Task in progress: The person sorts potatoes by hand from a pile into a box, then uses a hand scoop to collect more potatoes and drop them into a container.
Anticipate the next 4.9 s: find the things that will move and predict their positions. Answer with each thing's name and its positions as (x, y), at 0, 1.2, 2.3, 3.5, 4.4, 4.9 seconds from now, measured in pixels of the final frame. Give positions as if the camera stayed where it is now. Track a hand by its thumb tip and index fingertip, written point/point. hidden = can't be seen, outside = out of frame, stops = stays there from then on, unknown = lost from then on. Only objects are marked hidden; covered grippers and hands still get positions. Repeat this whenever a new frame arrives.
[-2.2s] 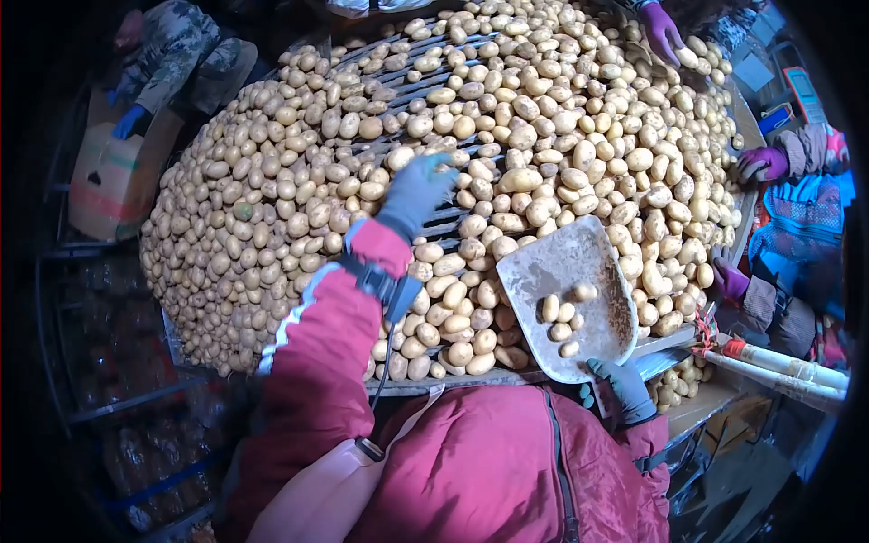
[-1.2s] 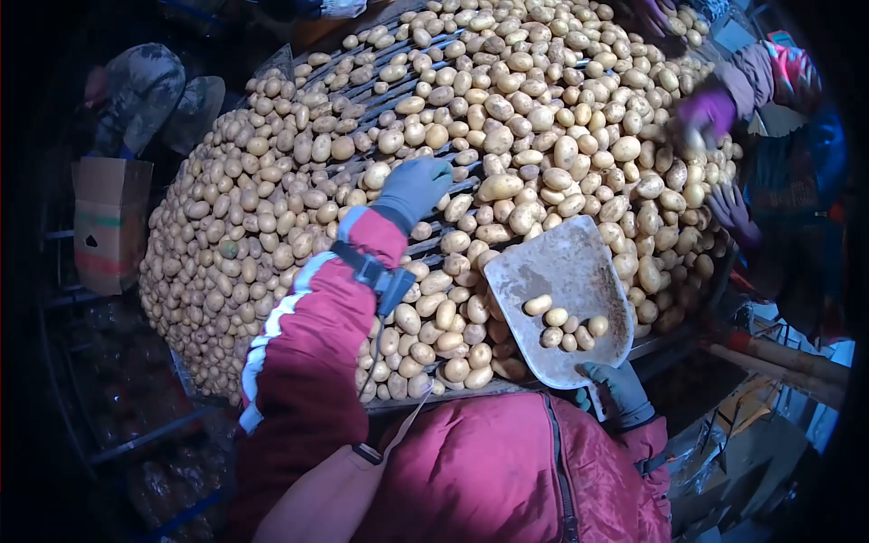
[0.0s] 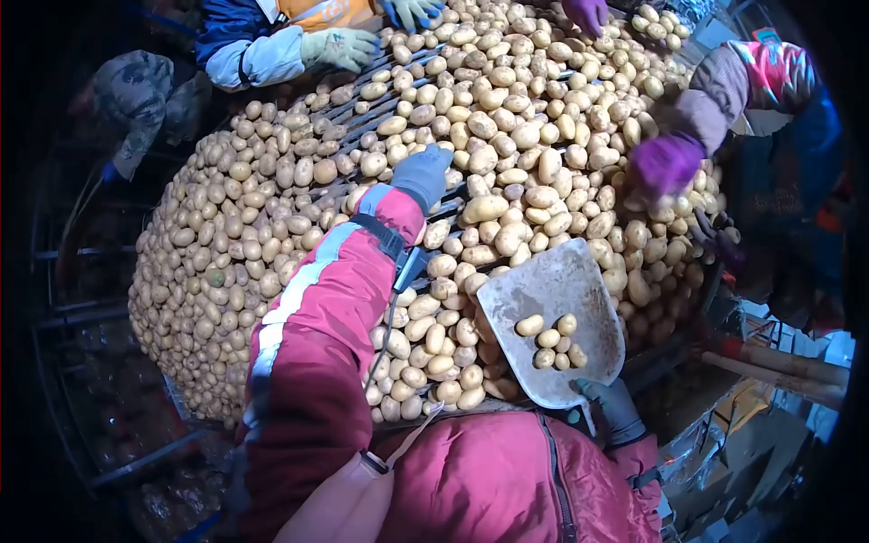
white plastic hand scoop: (554, 324) (559, 322) (568, 335) (565, 334) (577, 357) (559, 382)
small yellow potato: (566, 324) (582, 334) hidden hidden hidden hidden
small oval potato: hidden (584, 308) (575, 337) (573, 336) (581, 358) (563, 384)
pair of blemished potatoes: hidden hidden hidden hidden (528, 308) (502, 353)
left hand: (447, 171)/(446, 160) (521, 200)/(520, 184) (463, 173)/(468, 168) (481, 191)/(486, 173) (523, 288)/(548, 273) (511, 338)/(535, 327)
right hand: (577, 384)/(574, 368) (572, 387)/(568, 363) (579, 403)/(575, 387) (583, 398)/(579, 387) (581, 416)/(575, 414) (549, 435)/(542, 438)

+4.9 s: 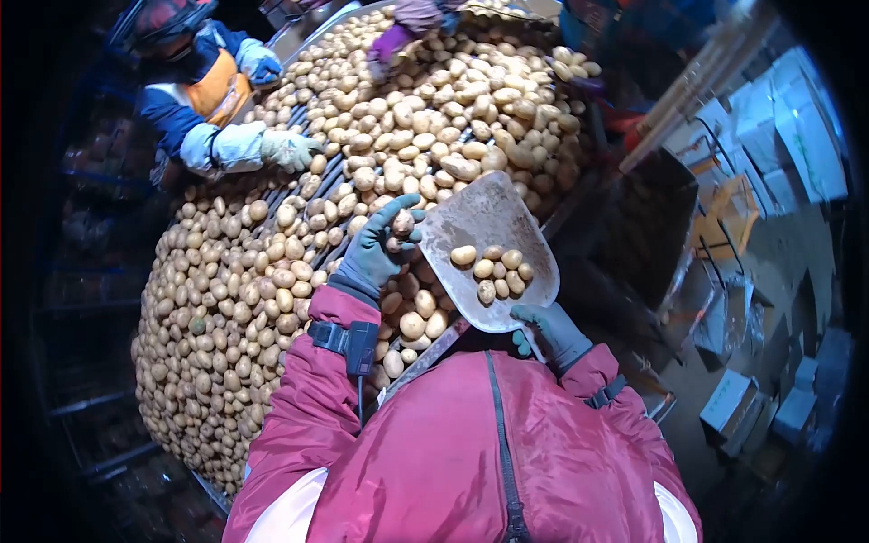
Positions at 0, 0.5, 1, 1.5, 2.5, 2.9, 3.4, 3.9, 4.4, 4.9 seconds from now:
white plastic hand scoop: (489, 252) (574, 282) (680, 337) (710, 372) (629, 291) (556, 239) (546, 193) (542, 174) (518, 158) (528, 170)
small oval potato: (493, 252) (578, 281) (680, 337) (710, 372) hidden hidden hidden hidden hidden hidden
pair of blemished potatoes: (401, 229) (457, 258) (496, 275) (535, 293) hidden hidden hidden hidden hidden hidden
left hand: (396, 209)/(415, 197) (457, 243)/(477, 226) (502, 249)/(515, 255) (549, 273)/(556, 278) (528, 287)/(536, 280) (412, 282)/(381, 247) (471, 200)/(455, 157) (455, 150)/(441, 126) (394, 172)/(360, 165) (411, 99)/(404, 93)
right hand: (516, 308)/(514, 318) (571, 340)/(562, 348) (647, 378)/(638, 378) (674, 402)/(664, 401) (612, 350)/(603, 352) (564, 299)/(557, 306) (569, 252)/(562, 254) (567, 223)/(561, 234) (541, 206)/(537, 220) (545, 220)/(540, 230)

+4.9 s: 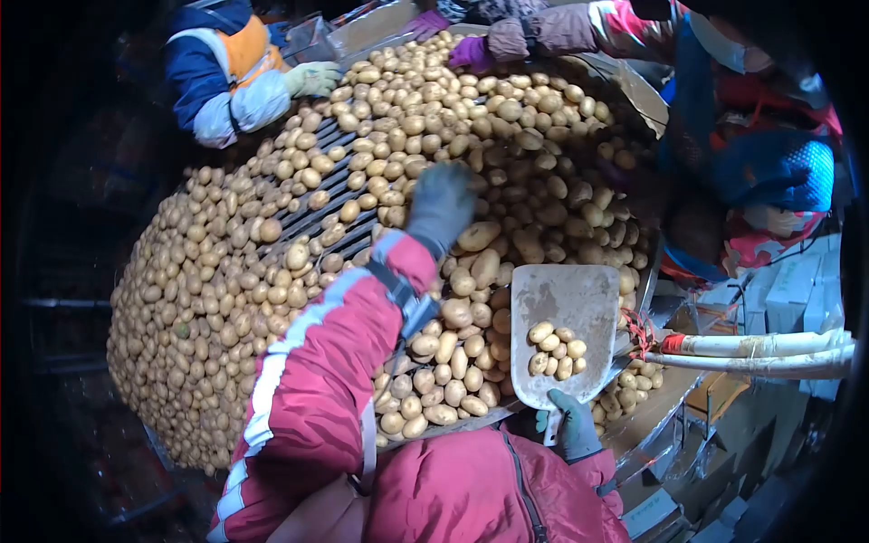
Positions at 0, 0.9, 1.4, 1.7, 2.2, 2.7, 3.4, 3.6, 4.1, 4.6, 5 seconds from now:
white plastic hand scoop: (563, 334) (561, 337) (560, 368) (563, 400) (607, 464) (640, 511) (606, 495) (599, 502) (610, 502) (575, 436) (509, 418)
smooth oval yellow potato: hidden (442, 232) (435, 321) (431, 359) (506, 403) (560, 449) (536, 459) (574, 464) hidden hidden hidden
left hand: (478, 196)/(473, 182) (451, 232)/(454, 214) (438, 322)/(453, 299) (436, 368)/(457, 347) (497, 415)/(527, 383) (567, 447)/(569, 443) (536, 465)/(541, 464) (583, 463)/(584, 465) (607, 445)/(613, 440) (422, 364)/(431, 355) (318, 330)/(319, 313)
right hand: (554, 394)/(544, 399) (559, 397)/(548, 400) (549, 424)/(539, 425) (541, 450)/(533, 450) (567, 496)/(560, 492) (600, 527)/(593, 523) (568, 514)/(561, 510) (562, 519)/(555, 515) (571, 522)/(561, 518) (545, 481)/(537, 479) (501, 469)/(496, 466)

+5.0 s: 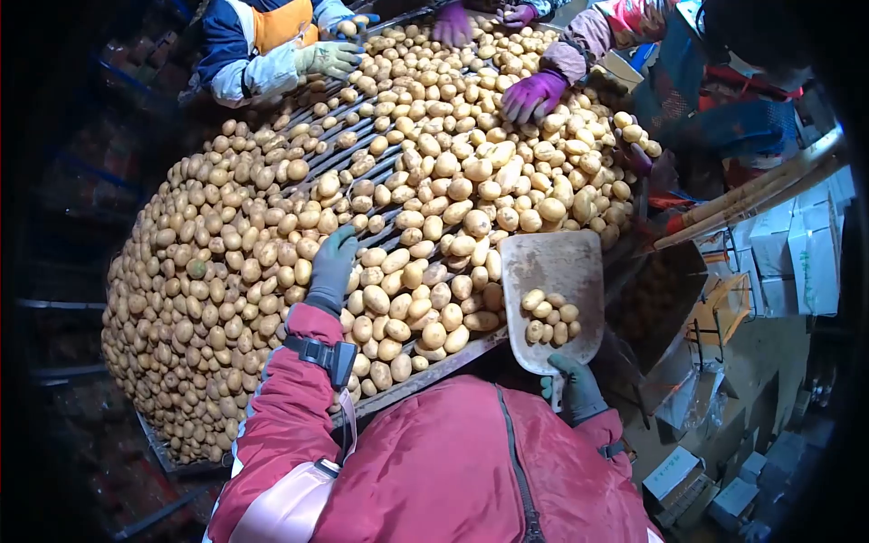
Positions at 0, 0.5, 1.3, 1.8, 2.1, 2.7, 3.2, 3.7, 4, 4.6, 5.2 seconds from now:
white plastic hand scoop: (553, 301) (552, 287) (530, 261) (504, 235) (492, 235) (484, 232) (493, 221) (515, 205) (522, 184) (512, 198) (505, 210)
left hand: (355, 241)/(354, 229) (397, 222)/(382, 206) (365, 264)/(349, 253) (412, 258)/(393, 243) (362, 237)/(349, 226) (396, 234)/(378, 214) (349, 255)/(325, 241) (445, 244)/(416, 220) (469, 233)/(453, 208) (406, 268)/(387, 263) (370, 252)/(355, 238)
right hand: (555, 359)/(548, 362) (570, 343)/(565, 337) (563, 322)/(563, 317) (535, 277)/(530, 276) (527, 279)/(522, 280) (514, 276)/(510, 282) (522, 267)/(516, 274) (542, 253)/(534, 259) (551, 236)/(541, 245) (543, 247)/(535, 260) (539, 254)/(532, 265)

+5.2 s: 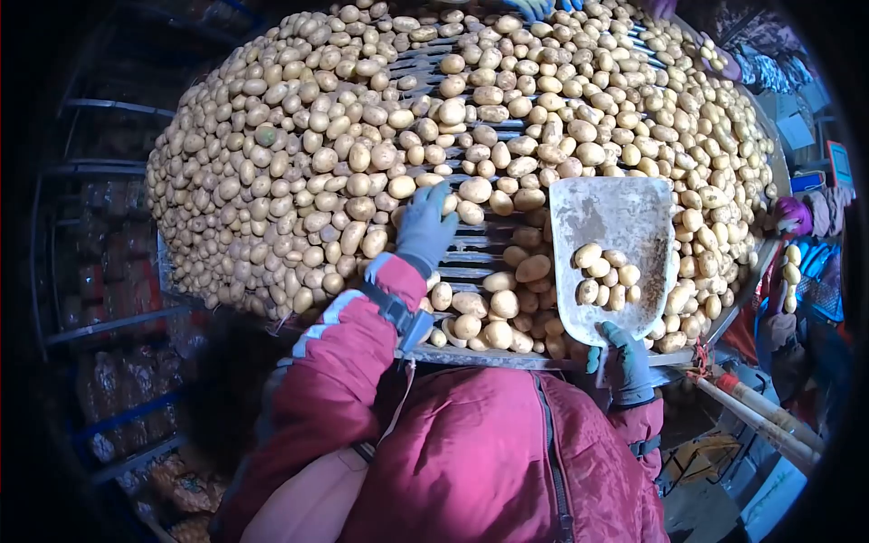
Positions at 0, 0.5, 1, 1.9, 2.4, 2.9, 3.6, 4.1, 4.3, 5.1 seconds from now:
white plastic hand scoop: (610, 259) (605, 269) (581, 280) (582, 281) (584, 281) (586, 282) (578, 275) stops
left hand: (455, 211)/(448, 187) (459, 223)/(455, 189) (459, 215)/(459, 198) (452, 174)/(455, 168) (470, 179)/(471, 164) (461, 182)/(459, 169) (482, 174)/(464, 173) (474, 181)/(472, 166) (493, 176)/(487, 165) (441, 145)/(451, 137)
right hand: (608, 327)/(595, 328) (608, 333)/(598, 332) (594, 348)/(593, 336) (587, 352)/(582, 344) (590, 346)/(583, 340) (585, 350)/(579, 352) (583, 342)/(574, 342) (576, 357)/(576, 344) (578, 344)/(572, 340) (576, 345)/(572, 334)

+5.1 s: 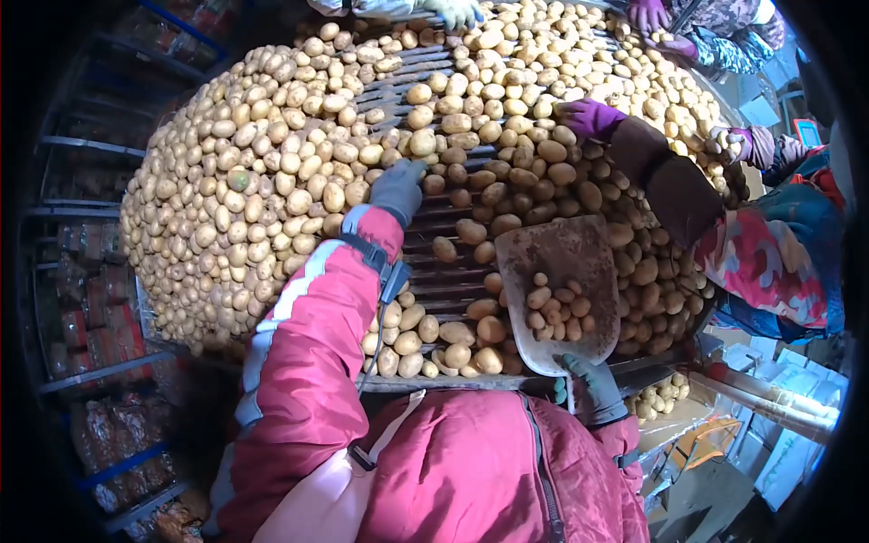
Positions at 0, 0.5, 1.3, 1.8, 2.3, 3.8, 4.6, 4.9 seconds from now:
white plastic hand scoop: (559, 295) (556, 289) (565, 285) (586, 277) (586, 284) (570, 304) (552, 303) (553, 305)
small pale potato: hidden hidden hidden hidden hidden (424, 288) (416, 290) (409, 300)
left hand: (415, 179)/(424, 170) (482, 228)/(474, 203) (377, 258)/(345, 234) (486, 313)/(472, 274) (372, 306)/(344, 293) (434, 293)/(428, 275) (419, 285)/(430, 284) (415, 281)/(424, 286)
right hand: (567, 361)/(561, 350) (566, 359)/(569, 331) (580, 346)/(568, 340) (585, 347)/(578, 346) (585, 351)/(576, 353) (586, 364)/(578, 357) (576, 365)/(572, 349) (575, 367)/(570, 352)

